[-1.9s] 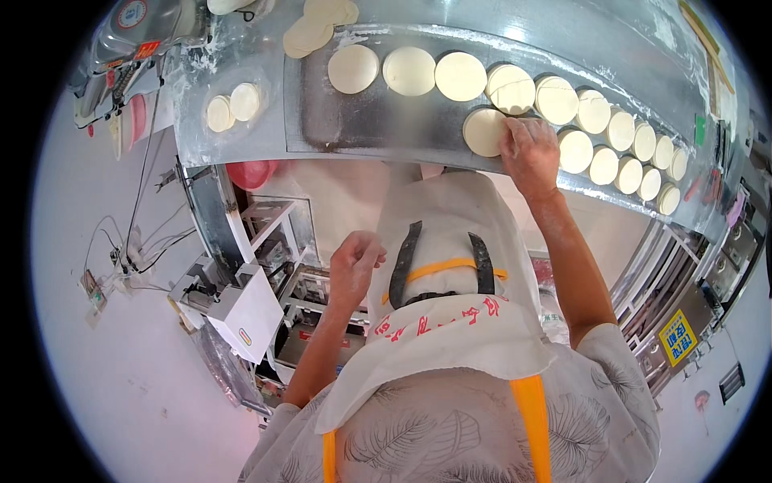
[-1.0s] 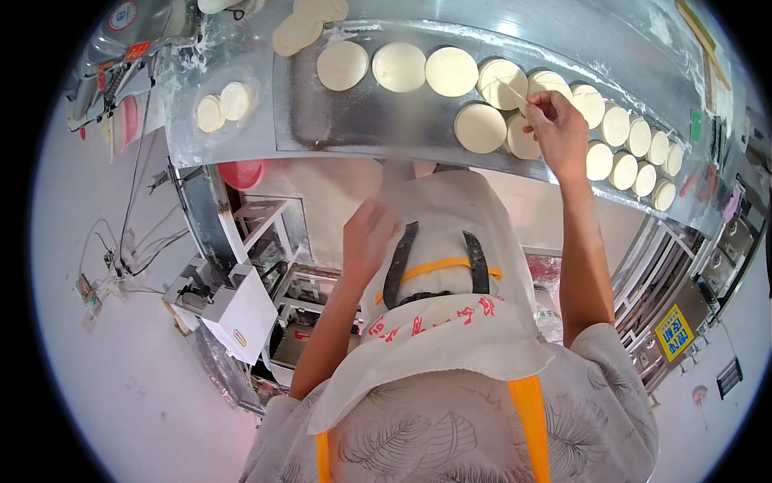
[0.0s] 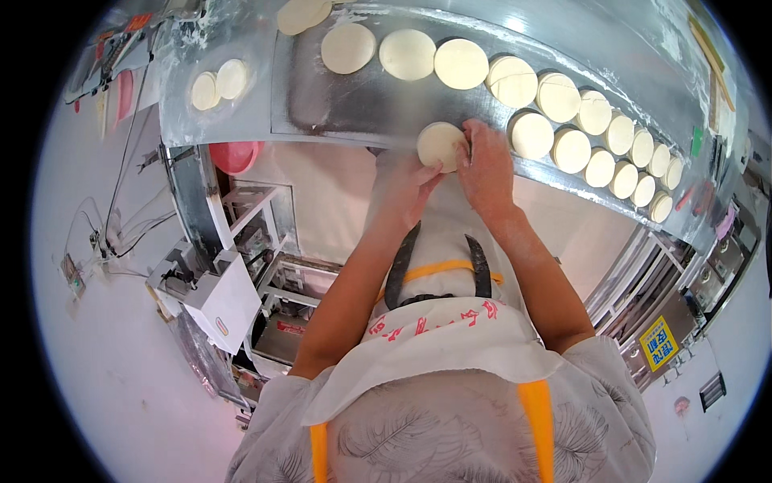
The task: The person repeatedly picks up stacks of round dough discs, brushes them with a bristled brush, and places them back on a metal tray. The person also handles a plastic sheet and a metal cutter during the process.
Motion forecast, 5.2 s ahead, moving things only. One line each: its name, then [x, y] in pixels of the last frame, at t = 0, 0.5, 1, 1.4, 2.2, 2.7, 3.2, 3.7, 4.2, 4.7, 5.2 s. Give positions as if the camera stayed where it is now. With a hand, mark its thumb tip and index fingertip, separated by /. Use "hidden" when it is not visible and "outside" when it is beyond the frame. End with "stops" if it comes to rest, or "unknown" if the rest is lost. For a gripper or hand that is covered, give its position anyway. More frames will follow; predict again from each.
stack of round dough discs: [442, 146] [397, 152] [312, 58] [312, 73] [222, 30] [234, 30] [195, 92] [163, 108] [253, 8] [248, 58] [203, 41]
left hand: [434, 161]/[436, 154] [383, 155]/[387, 144] [301, 69]/[309, 65] [278, 77]/[279, 62] [229, 90]/[245, 91] [252, 40]/[300, 25] [204, 111]/[234, 65] [160, 129]/[200, 123] [272, 100]/[297, 112] [213, 55]/[274, 29] [177, 52]/[210, 14]
right hand: [464, 145]/[467, 128] [457, 146]/[452, 143] [494, 117]/[480, 121] [425, 42]/[414, 49] [221, 30]/[239, 19] [227, 13]/[259, 11] [205, 97]/outside [174, 86]/[200, 46] outside [250, 39]/[300, 22] [363, 4]/[348, 37]

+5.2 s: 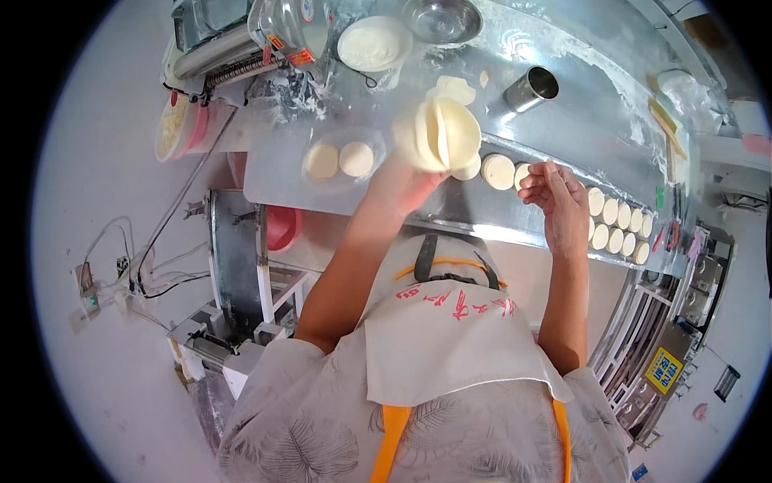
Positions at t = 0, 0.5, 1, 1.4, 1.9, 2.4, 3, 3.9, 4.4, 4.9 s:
stack of round dough discs: [442, 134] [447, 148] [443, 154] [444, 153] [453, 161] [444, 157] [426, 153] [461, 194] [486, 160] [449, 148]
left hand: [420, 130]/[440, 115] [457, 152]/[457, 124] [438, 148]/[454, 124] [434, 143]/[453, 127] [445, 149]/[461, 135] [441, 158]/[444, 143] [403, 154]/[407, 138] [446, 185]/[447, 162] [394, 127]/[406, 138] [436, 143]/[466, 140]
right hand: [552, 165]/[531, 173] [542, 173]/[528, 178] [541, 174]/[527, 178] [534, 165]/[520, 170] [530, 159]/[526, 153] [495, 182]/[485, 159] [512, 156]/[494, 155] [491, 112]/[445, 114] [494, 149]/[476, 133] [454, 141]/[456, 139]

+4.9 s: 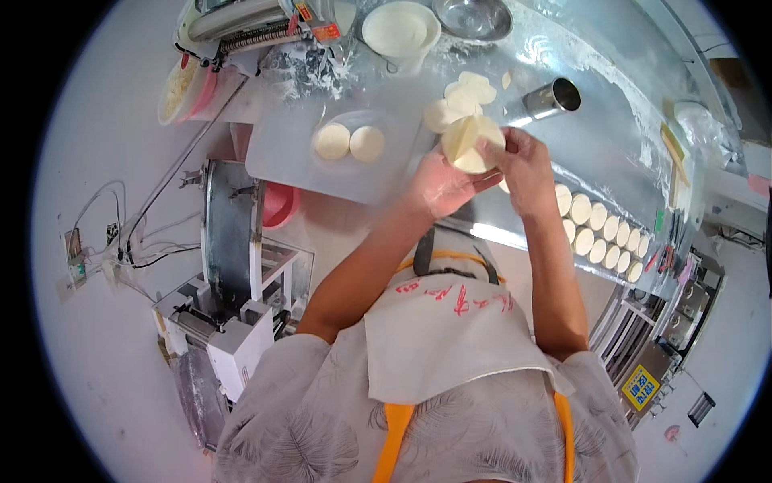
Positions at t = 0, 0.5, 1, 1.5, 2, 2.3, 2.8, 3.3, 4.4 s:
stack of round dough discs: [473, 144] [478, 166] [516, 195] [512, 173] [509, 186] [507, 202] [485, 189] [491, 205] [484, 226]
left hand: [458, 136]/[487, 136] [482, 170]/[484, 144] [458, 151]/[457, 191] [489, 146]/[526, 151] [517, 203]/[530, 160] [506, 213]/[524, 168] [484, 206]/[500, 173] [488, 206]/[509, 181] [479, 227]/[493, 204]
right hand: [480, 137]/[480, 135] [496, 162]/[504, 159] [520, 189]/[520, 176] [522, 161]/[516, 160] [534, 188]/[552, 154] [523, 219]/[536, 184] [506, 246]/[523, 225] [495, 270]/[500, 231] [530, 208]/[502, 204]

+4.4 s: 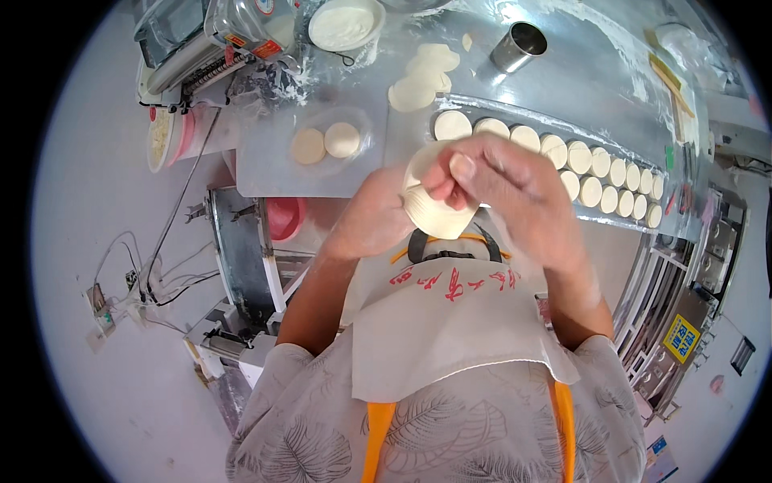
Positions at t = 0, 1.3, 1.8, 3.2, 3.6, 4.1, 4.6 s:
stack of round dough discs: [438, 197] [412, 175] [448, 175] [441, 147] [418, 139] [417, 164] [382, 168]
left hand: [442, 199]/[456, 171] [414, 173]/[422, 164] [446, 166]/[458, 160] [401, 105]/[456, 103] [374, 107]/[406, 91] [379, 143]/[410, 127] [372, 160]/[376, 150]
right hand: [467, 165]/[442, 169] [507, 147]/[493, 153] [474, 119]/[430, 146] [451, 128]/[459, 125] [444, 119]/[437, 125] [426, 136]/[427, 131] [398, 153]/[401, 138]

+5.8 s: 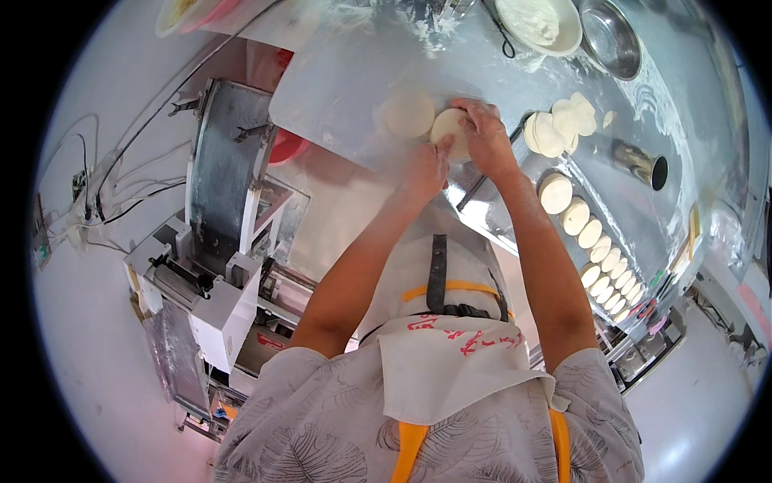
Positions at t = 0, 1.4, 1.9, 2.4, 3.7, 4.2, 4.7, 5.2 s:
stack of round dough discs: hidden [574, 272] [552, 286] [603, 310] [619, 273] [631, 293] [633, 282] [653, 283]
left hand: [455, 140]/[444, 169] [558, 282]/[556, 279] [557, 291]/[550, 278] [602, 308]/[594, 297] [627, 262]/[622, 259] [634, 289]/[641, 268] [632, 282]/[639, 256] [648, 284]/[655, 267]
right hand: [467, 122]/[456, 103] [584, 273]/[589, 266] [566, 278]/[558, 271] [613, 316]/[613, 295] [627, 276]/[626, 264] [658, 299]/[642, 287] [643, 290]/[632, 279] [648, 293]/[638, 275]

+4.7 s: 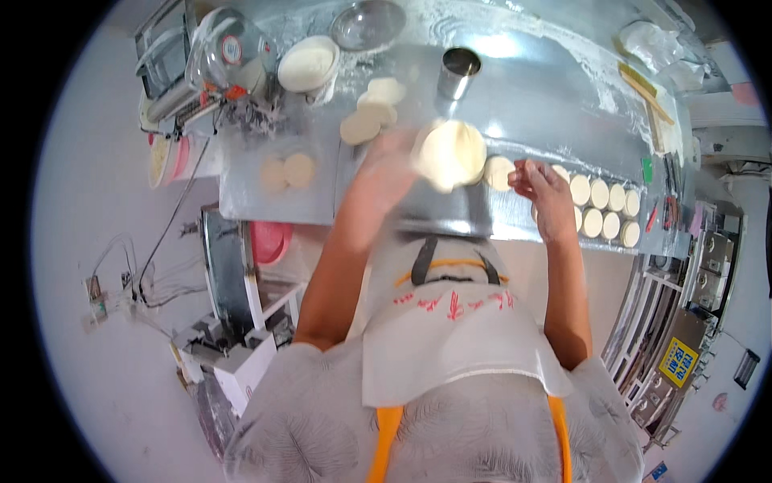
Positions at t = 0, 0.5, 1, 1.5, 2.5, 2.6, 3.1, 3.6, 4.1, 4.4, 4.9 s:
stack of round dough discs: [451, 155] [460, 132] [427, 148] [448, 143] [536, 142] [524, 130] [530, 116] [410, 118] [435, 121] [427, 140] [413, 145]
wooden brush with yellow bristles: [643, 89] [643, 89] [643, 89] [643, 89] [628, 80] [638, 87] [582, 128] [546, 187] [557, 136] [517, 178] [557, 158]
left hand: [427, 154]/[435, 129] [432, 136]/[446, 119] [404, 138]/[432, 118] [436, 136]/[448, 128] [526, 121]/[527, 113] [515, 110]/[519, 103] [540, 117]/[537, 102] [415, 122]/[417, 100] [418, 121]/[429, 98] [426, 119]/[440, 103] [417, 143]/[415, 111]
right hand: [531, 160]/[515, 163] [530, 155]/[517, 153] [524, 161]/[511, 158] [529, 185]/[520, 182] [645, 103]/[650, 103] [659, 115]/[661, 111] [614, 173]/[606, 177] [588, 227]/[585, 229] [601, 211]/[590, 214] [582, 236]/[580, 225] [589, 219]/[587, 219]

